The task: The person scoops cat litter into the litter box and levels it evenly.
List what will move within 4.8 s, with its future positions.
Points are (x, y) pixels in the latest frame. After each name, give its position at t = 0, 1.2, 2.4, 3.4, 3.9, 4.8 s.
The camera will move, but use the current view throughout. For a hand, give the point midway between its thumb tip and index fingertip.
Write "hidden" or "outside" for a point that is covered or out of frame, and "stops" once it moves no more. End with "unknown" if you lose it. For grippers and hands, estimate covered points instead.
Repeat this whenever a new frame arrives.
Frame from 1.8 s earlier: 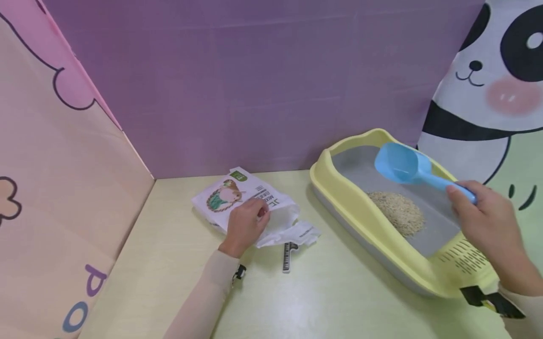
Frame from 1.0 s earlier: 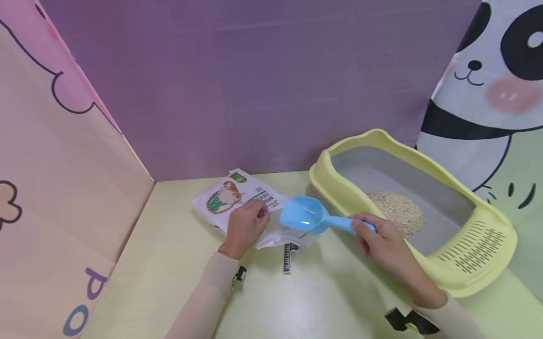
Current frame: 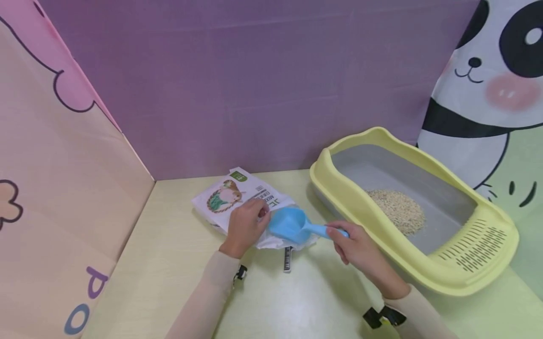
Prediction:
blue plastic scoop: (300, 226) (281, 224) (301, 225) (320, 219) (333, 212) (355, 194)
right hand: (325, 228) (299, 231) (337, 239) (363, 235) (379, 230) (406, 220)

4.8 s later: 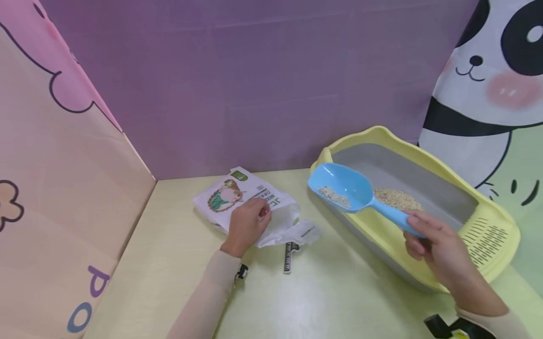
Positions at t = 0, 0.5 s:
blue plastic scoop: (356, 193) (387, 179)
right hand: (406, 218) (434, 207)

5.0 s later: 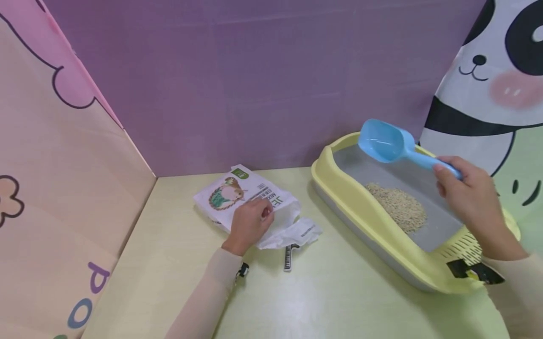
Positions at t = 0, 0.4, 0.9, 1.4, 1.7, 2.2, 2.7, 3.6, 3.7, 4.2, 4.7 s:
blue plastic scoop: (399, 147) (369, 147) (328, 175) (312, 197) stops
left hand: (273, 212) (275, 213) (278, 217) (280, 221) (280, 223) (279, 226) (279, 228) (274, 250) (274, 252) (269, 235) (247, 222)
right hand: (433, 165) (407, 170) (359, 198) (333, 218) (330, 221) (330, 226) (333, 230) (314, 229) (312, 228) (303, 209) (302, 208)

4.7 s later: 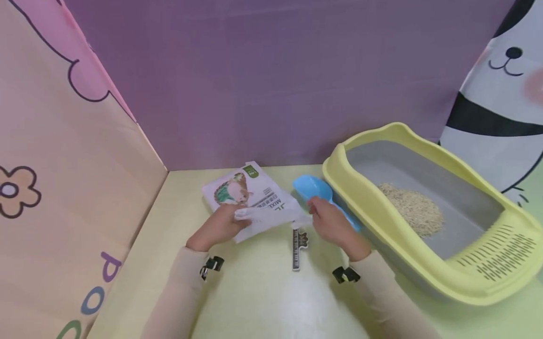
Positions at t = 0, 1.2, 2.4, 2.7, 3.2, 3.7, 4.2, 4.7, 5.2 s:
black and white bag clip: (298, 246) (298, 246) (298, 246) (298, 246) (298, 246) (298, 246) (298, 246) (295, 241) (310, 224)
left hand: (255, 218) (240, 216) (223, 216) (217, 210) (253, 222) (251, 225) (252, 222) (258, 218) (259, 216)
right hand: (311, 207) (289, 206) (289, 210) (287, 211) (288, 212) (289, 209) (303, 220) (303, 242) (311, 217)

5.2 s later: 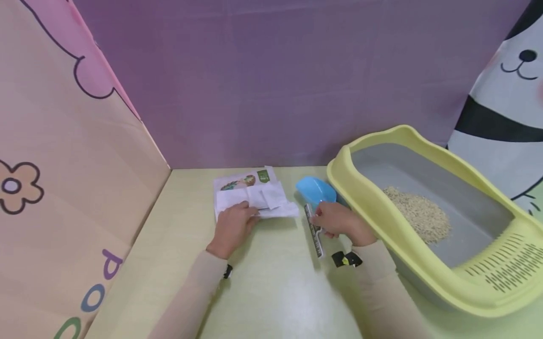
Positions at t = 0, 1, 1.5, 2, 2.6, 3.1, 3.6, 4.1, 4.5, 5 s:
black and white bag clip: (315, 230) (279, 226) (276, 228) (276, 225) (277, 220) stops
left hand: (261, 218) (266, 211) (269, 210) (272, 211) (273, 216) (262, 222) (252, 230) stops
right hand: (315, 220) (286, 224) (283, 227) (283, 224) stops

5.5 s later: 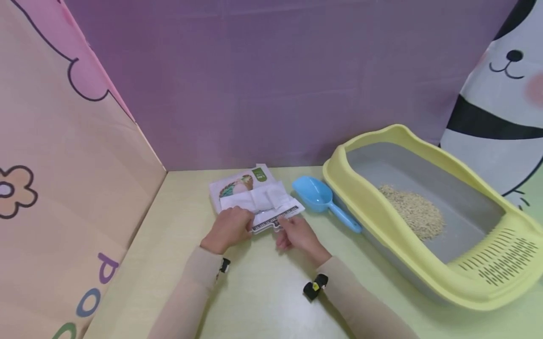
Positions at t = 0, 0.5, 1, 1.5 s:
left hand: (248, 231) (251, 232) (259, 231) (259, 230)
right hand: (280, 224) (291, 223) stops

